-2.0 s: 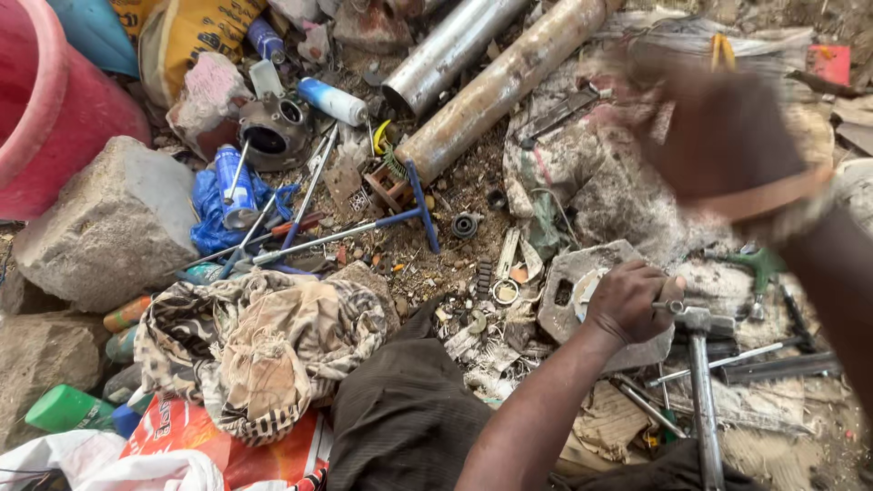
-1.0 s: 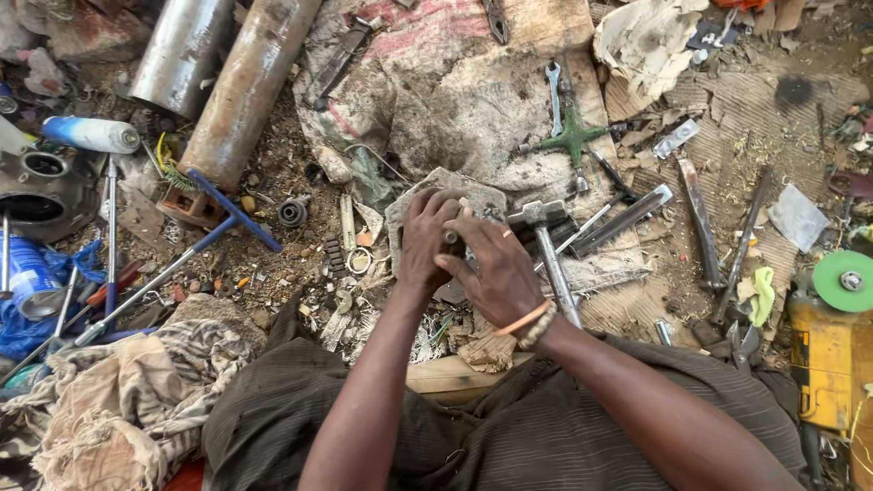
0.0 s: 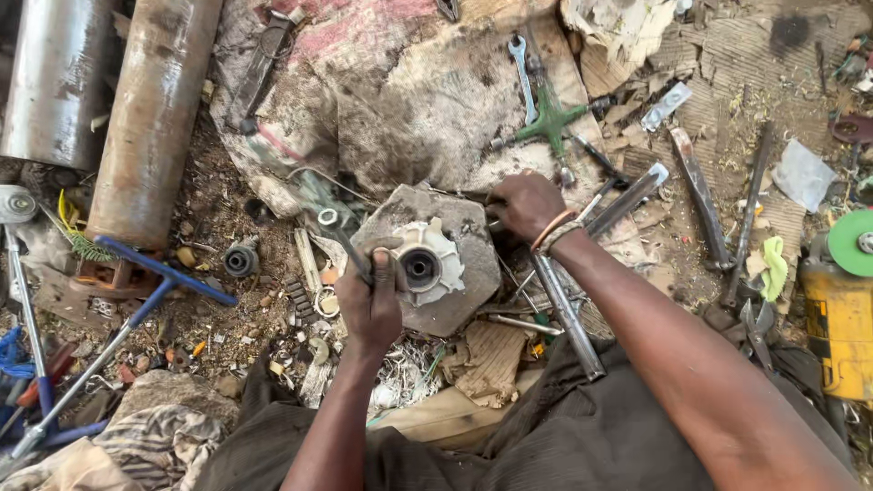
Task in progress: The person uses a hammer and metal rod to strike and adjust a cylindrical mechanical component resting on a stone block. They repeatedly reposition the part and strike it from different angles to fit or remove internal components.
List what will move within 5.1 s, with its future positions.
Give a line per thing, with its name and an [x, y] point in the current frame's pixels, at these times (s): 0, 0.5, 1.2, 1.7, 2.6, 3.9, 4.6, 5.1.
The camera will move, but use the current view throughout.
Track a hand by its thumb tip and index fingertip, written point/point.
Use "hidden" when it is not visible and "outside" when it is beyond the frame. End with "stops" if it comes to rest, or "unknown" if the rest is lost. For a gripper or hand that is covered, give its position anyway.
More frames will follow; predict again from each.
long metal rod with bolt head: [349, 248] [362, 242] [359, 224] [347, 218] [240, 263] [536, 443] [522, 365] [584, 309]
left hand: [381, 254]/[400, 247] [389, 253]/[407, 244] [381, 247]/[397, 238] [370, 244]/[385, 239] [253, 270]/[287, 253] [560, 481]/[566, 472] [486, 410]/[469, 378] [235, 371]/[240, 360]
right hand: [487, 200]/[489, 198] [487, 198]/[466, 183] [492, 194]/[493, 197] [533, 241]/[539, 233] [247, 358]/[221, 237] [778, 472]/[803, 415] [515, 379]/[504, 378] [588, 298]/[582, 293]

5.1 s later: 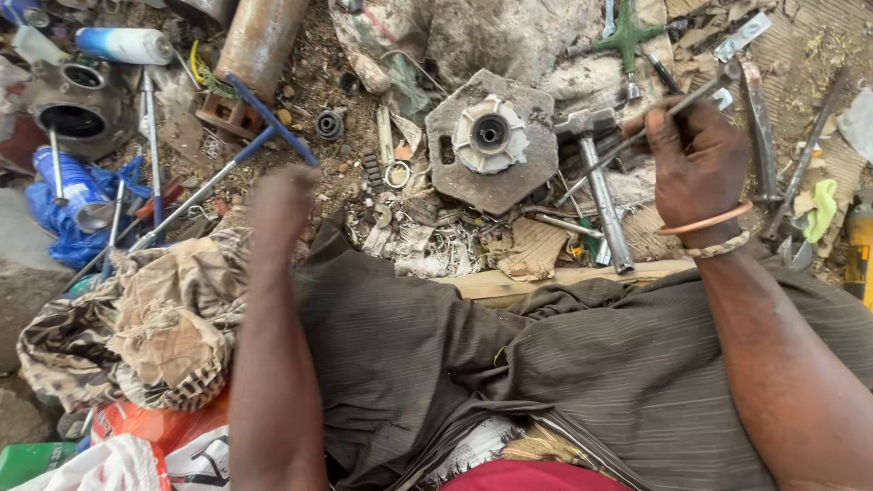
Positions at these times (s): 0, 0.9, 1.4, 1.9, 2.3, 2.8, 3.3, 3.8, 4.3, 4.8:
long metal rod with bolt head: [647, 130] [662, 128] [666, 127] [662, 129] [668, 122] [632, 170] [647, 149] [705, 212] [824, 313] [796, 292]
left hand: [318, 184]/[321, 181] [507, 224]/[494, 239] [498, 219]/[499, 223] [515, 222]/[506, 217] [522, 245]/[514, 244] outside [377, 323]/[369, 311] outside [340, 447]/[358, 399] [320, 434]/[344, 393]
right hand: [653, 114]/[647, 116] [656, 120]/[649, 114] [660, 119]/[654, 114] [655, 120]/[650, 111] [664, 114]/[655, 114] [663, 133]/[648, 153] [662, 121]/[694, 91] [730, 184]/[747, 180] [845, 291]/outside [815, 270]/[849, 268]

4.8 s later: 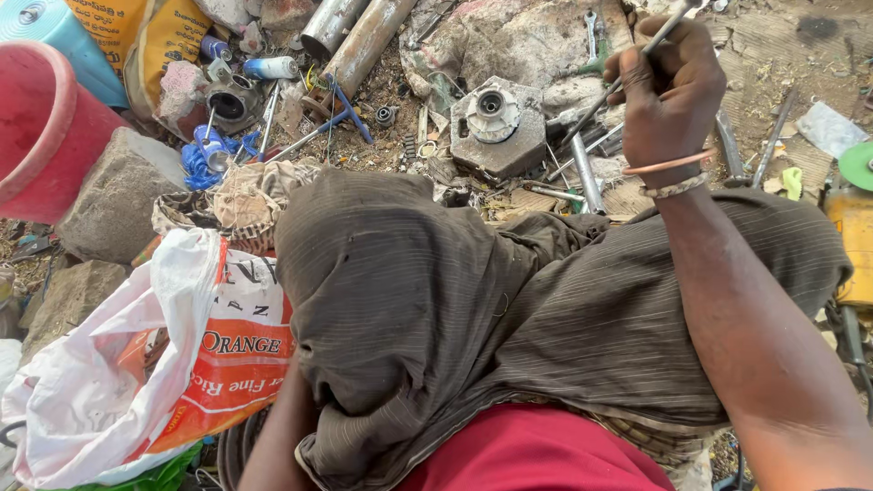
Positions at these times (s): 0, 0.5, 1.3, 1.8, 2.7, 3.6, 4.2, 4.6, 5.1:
steel hammer: [580, 157] [580, 157] [580, 157] [580, 157] [580, 157] [580, 157] [576, 143] [574, 135] [597, 15]
long metal rod with bolt head: [628, 72] [620, 74] [590, 68] [563, 87] [491, 42] [489, 62] [498, 51] [516, 83] [516, 73]
left hand: [322, 256]/[347, 241] [328, 277]/[353, 265] [341, 255]/[370, 247] [269, 269]/[278, 258] [485, 75]/[491, 63] [487, 92]/[491, 84] [519, 65]/[518, 79] [517, 68]/[512, 98] [517, 56]/[511, 91]
right hand: [633, 52]/[643, 38] [624, 51]/[626, 42] [596, 43]/[596, 36] [567, 64]/[579, 44] [485, 33]/outside [481, 59]/[482, 25] [476, 31]/[482, 10] [554, 142]/[575, 127] [548, 18]/[554, 31]

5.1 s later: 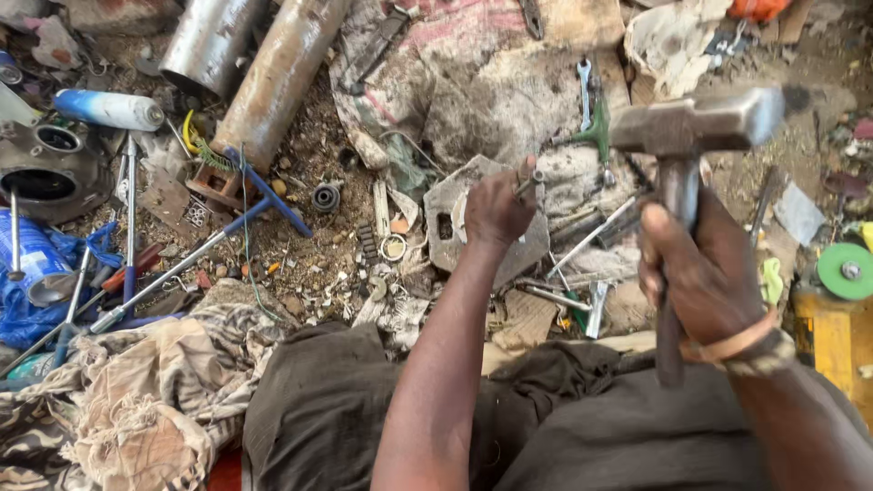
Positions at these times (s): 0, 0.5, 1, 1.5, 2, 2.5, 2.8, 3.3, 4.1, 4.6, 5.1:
steel hammer: [682, 184] [678, 168] [673, 168] [612, 191] [666, 162] [603, 172] [731, 239] [707, 160] [629, 196] [654, 186] [643, 197]
long metal rod with bolt head: [528, 184] [534, 182] [537, 179] [534, 185] [534, 180] [534, 177] [539, 175] [532, 184] [519, 202] [505, 195] [514, 179]
left hand: [532, 167]/[519, 202] [532, 163]/[525, 200] [533, 167]/[531, 178] [529, 160]/[527, 190] [552, 174]/[536, 159] [549, 164]/[535, 170] [553, 168]/[538, 172] [542, 164]/[544, 172] [523, 182]/[524, 192] [522, 171]/[519, 198] [522, 169]/[513, 201]
right hand: [649, 222]/[641, 221] [642, 205]/[640, 211] [623, 205]/[643, 228] [632, 206]/[640, 226] [661, 208]/[667, 226] [606, 195]/[625, 208] [696, 179]/[680, 181] [685, 198]/[686, 210] [612, 227]/[611, 236] [633, 199]/[626, 220] [623, 214]/[614, 233]

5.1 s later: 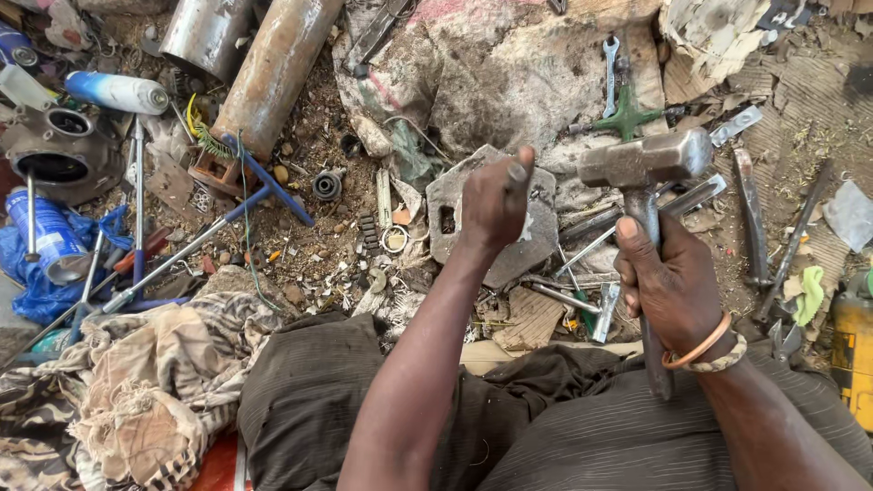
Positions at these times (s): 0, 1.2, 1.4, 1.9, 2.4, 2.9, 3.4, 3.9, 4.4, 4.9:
steel hammer: [644, 215] [704, 134] [600, 195] [643, 231] [637, 237] [633, 234] [620, 170] [581, 172] [563, 168] [623, 214]
long metal rod with bolt head: [516, 177] [536, 170] [529, 181] [520, 126] [497, 173] [527, 163] [529, 154] [527, 163] [525, 171] [531, 179]
left hand: [523, 168]/[516, 199] [533, 159]/[529, 184] [530, 174]/[529, 179] [528, 121]/[536, 159] [512, 154]/[512, 191] [532, 146]/[528, 179] [533, 138]/[527, 170] [531, 128]/[528, 149] [531, 147]/[533, 166] [537, 172]/[528, 172]
right hand: [627, 227]/[618, 244] [673, 206]/[660, 209] [610, 220]/[628, 231] [635, 238]/[633, 248] [627, 246]/[620, 244] [623, 246]/[616, 241] [616, 197]/[622, 205] [608, 193]/[622, 202] [576, 174]/[613, 194] [621, 224]/[617, 226]

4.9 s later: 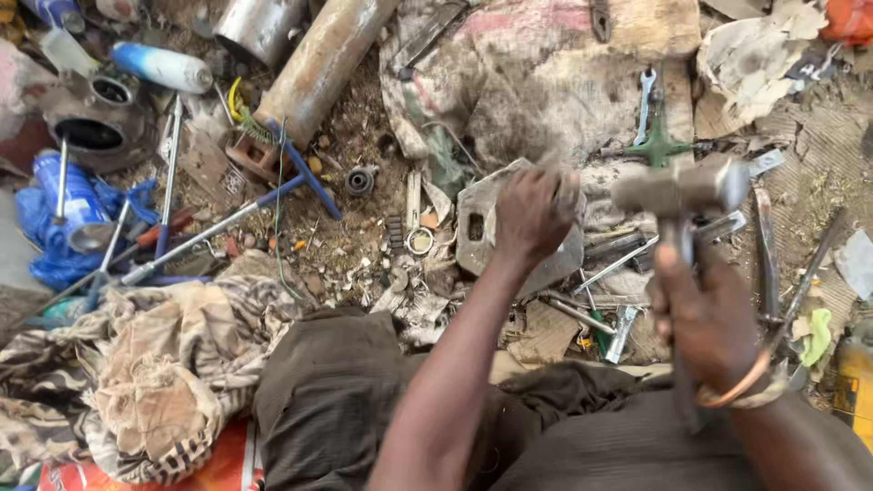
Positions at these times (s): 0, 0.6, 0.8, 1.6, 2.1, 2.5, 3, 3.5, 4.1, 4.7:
steel hammer: [678, 239] [701, 240] [694, 246] [612, 276] [634, 233] stops
long metal rod with bolt head: [563, 198] [523, 210] [517, 205] [556, 228] [577, 235] [568, 253] [621, 291] [408, 174] stops
cylindrical component with white finned ends: [499, 207] [494, 187] [475, 177] [511, 193] [536, 206] [536, 215] [584, 238] [563, 232] [530, 227] [526, 226]
left hand: [570, 191]/[560, 191] [498, 190]/[483, 153] [448, 164]/[474, 145] [481, 172]/[507, 168] [509, 180]/[524, 180] [498, 183]/[534, 183] [539, 206]/[570, 212] [389, 128]/[396, 140] [523, 203]/[510, 189] [528, 196]/[509, 192]
right hand: [664, 249]/[655, 251] [689, 236]/[668, 249] [688, 238]/[663, 254] [619, 230]/[611, 223] [607, 254]/[609, 240] [577, 268]/[599, 236] [553, 285]/[630, 196] [534, 285]/[599, 191] [647, 266]/[660, 260] [616, 319]/[625, 317]

